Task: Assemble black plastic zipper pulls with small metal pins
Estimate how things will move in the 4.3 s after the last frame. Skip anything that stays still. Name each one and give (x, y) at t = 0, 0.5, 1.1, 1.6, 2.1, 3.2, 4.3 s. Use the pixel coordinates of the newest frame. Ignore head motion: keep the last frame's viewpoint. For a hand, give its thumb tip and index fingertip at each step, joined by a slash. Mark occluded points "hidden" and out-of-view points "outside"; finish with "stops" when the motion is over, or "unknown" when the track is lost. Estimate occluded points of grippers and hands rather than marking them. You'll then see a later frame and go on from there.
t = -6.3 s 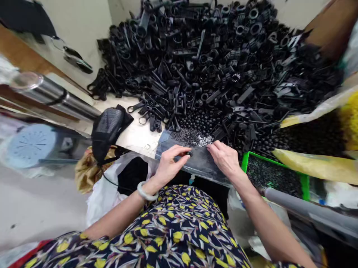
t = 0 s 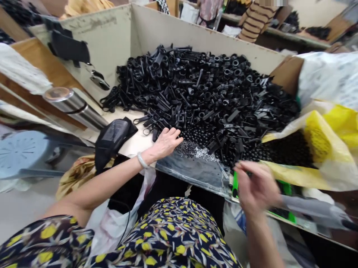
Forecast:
black plastic zipper pull with ring end: hidden (184, 118) (178, 131) (189, 156) (183, 169) (183, 175) (174, 170)
small black plastic insert: hidden hidden hidden (197, 151) (192, 162) hidden hidden
left hand: (175, 142)/(182, 143) (186, 117)/(189, 115) (182, 122)/(188, 124) (194, 152)/(195, 154) (189, 167)/(193, 164) (187, 175)/(189, 176) (176, 168)/(179, 167)
right hand: (235, 169)/(239, 163) (214, 120)/(215, 118) (210, 120)/(211, 116) (197, 156)/(200, 151) (193, 166)/(193, 158) (190, 173)/(187, 166) (201, 171)/(194, 167)

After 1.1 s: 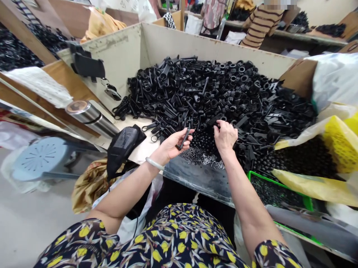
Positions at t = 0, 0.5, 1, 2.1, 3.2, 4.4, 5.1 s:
black plastic zipper pull with ring end: (184, 138) (195, 164) (189, 177) (189, 184) (180, 178) (176, 175) (178, 163)
small black plastic insert: hidden (203, 159) (198, 170) hidden hidden hidden hidden
left hand: (188, 129)/(194, 131) (201, 161)/(202, 162) (196, 176)/(200, 173) (194, 183)/(196, 185) (182, 176)/(186, 175) (183, 179)/(180, 173) (181, 164)/(180, 165)
right hand: (217, 126)/(218, 122) (204, 164)/(206, 159) (200, 175)/(199, 166) (197, 182)/(194, 175) (208, 180)/(201, 175) (195, 175)/(193, 174) (195, 173)/(192, 173)

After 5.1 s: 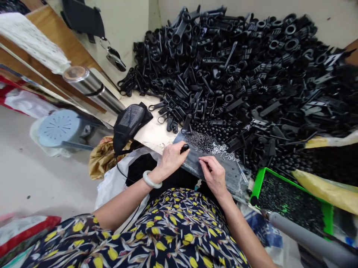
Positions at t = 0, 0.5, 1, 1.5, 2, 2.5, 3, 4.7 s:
black plastic zipper pull with ring end: (184, 149) (186, 150) (192, 158) (190, 158) (189, 158) (193, 163) (198, 166) (193, 163)
left hand: (187, 150)/(186, 151) (199, 150)/(192, 153) (206, 155)/(200, 161) (202, 155)/(198, 161) (202, 154)/(194, 161) (205, 155)/(199, 163) (204, 162)/(206, 159) (195, 171)/(198, 167)
right hand: (202, 162)/(198, 161) (212, 159)/(210, 157) (206, 157)/(203, 155) (202, 156)/(199, 156) (202, 160)/(199, 156) (205, 160)/(203, 157) (213, 161)/(212, 158) (199, 168)/(197, 165)

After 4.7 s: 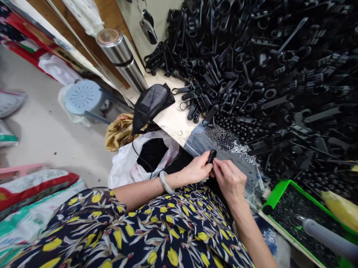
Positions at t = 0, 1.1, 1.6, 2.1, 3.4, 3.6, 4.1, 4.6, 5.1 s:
left hand: (212, 166)/(215, 163) (219, 162)/(215, 157) (217, 162)/(216, 160) (216, 162)/(217, 162) (214, 167)/(216, 158) (214, 164)/(215, 159) (214, 163)/(216, 162) (221, 159)/(217, 154) (225, 159)/(220, 153)
right hand: (216, 164)/(214, 161) (212, 169)/(207, 156) (214, 169)/(212, 161) (215, 164)/(213, 163) (212, 170)/(207, 166) (212, 170)/(208, 163) (218, 163)/(212, 164) (275, 180)/(268, 172) (267, 176)/(263, 178)

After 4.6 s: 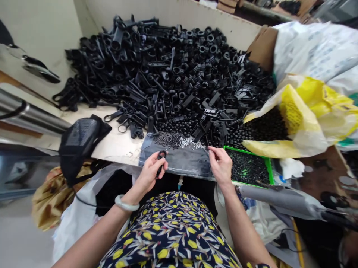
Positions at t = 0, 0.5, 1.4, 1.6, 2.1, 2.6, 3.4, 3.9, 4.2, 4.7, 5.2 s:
black plastic zipper pull with ring end: (161, 161) (163, 160) (158, 157) (156, 158) (167, 160) (168, 160) (168, 160) (136, 141) (160, 153) (159, 150) (169, 153)
thin metal rod tool: (207, 141) hidden hidden hidden hidden hidden hidden hidden hidden hidden (205, 154)
left hand: (168, 158)/(168, 155) (170, 156)/(168, 153) (168, 156)/(165, 153) (165, 157)/(162, 153) (175, 162)/(176, 157) (176, 162)/(176, 160) (176, 161)/(174, 162) (142, 141)/(141, 140) (167, 151)/(164, 148) (162, 145)/(163, 142) (172, 156)/(174, 145)
right hand: (212, 151)/(208, 148) (210, 151)/(210, 154) (182, 166)/(178, 166) (183, 163)/(180, 163) (183, 163)/(178, 162) (181, 164)/(177, 163) (180, 163)/(177, 163) (207, 160)/(203, 156) (192, 132)/(188, 128) (187, 123)/(184, 121) (174, 161)/(173, 162)

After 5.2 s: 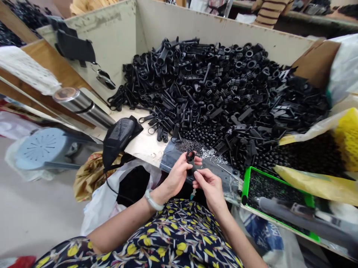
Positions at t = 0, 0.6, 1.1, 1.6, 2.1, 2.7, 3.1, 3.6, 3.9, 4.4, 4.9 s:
black plastic zipper pull with ring end: (190, 162) (190, 162) (190, 164) (190, 164) (186, 161) (186, 164) (187, 166) (179, 165) (182, 163) (190, 165) (190, 165)
left hand: (193, 167)/(196, 156) (195, 165)/(194, 157) (193, 166)/(195, 162) (195, 166)/(195, 160) (190, 160)/(192, 158) (190, 166)/(191, 163) (191, 170)/(192, 166) (181, 161)/(183, 158) (174, 160)/(174, 150) (204, 139)/(206, 139) (201, 158)/(202, 152)
right hand: (194, 173)/(193, 173) (194, 172)/(193, 172) (194, 173)/(196, 177) (194, 174)/(195, 177) (197, 173)/(198, 176) (185, 174)/(182, 180) (184, 175)/(181, 178) (188, 169)/(180, 169) (189, 172)/(186, 166) (195, 171)/(192, 160) (215, 168)/(214, 161)

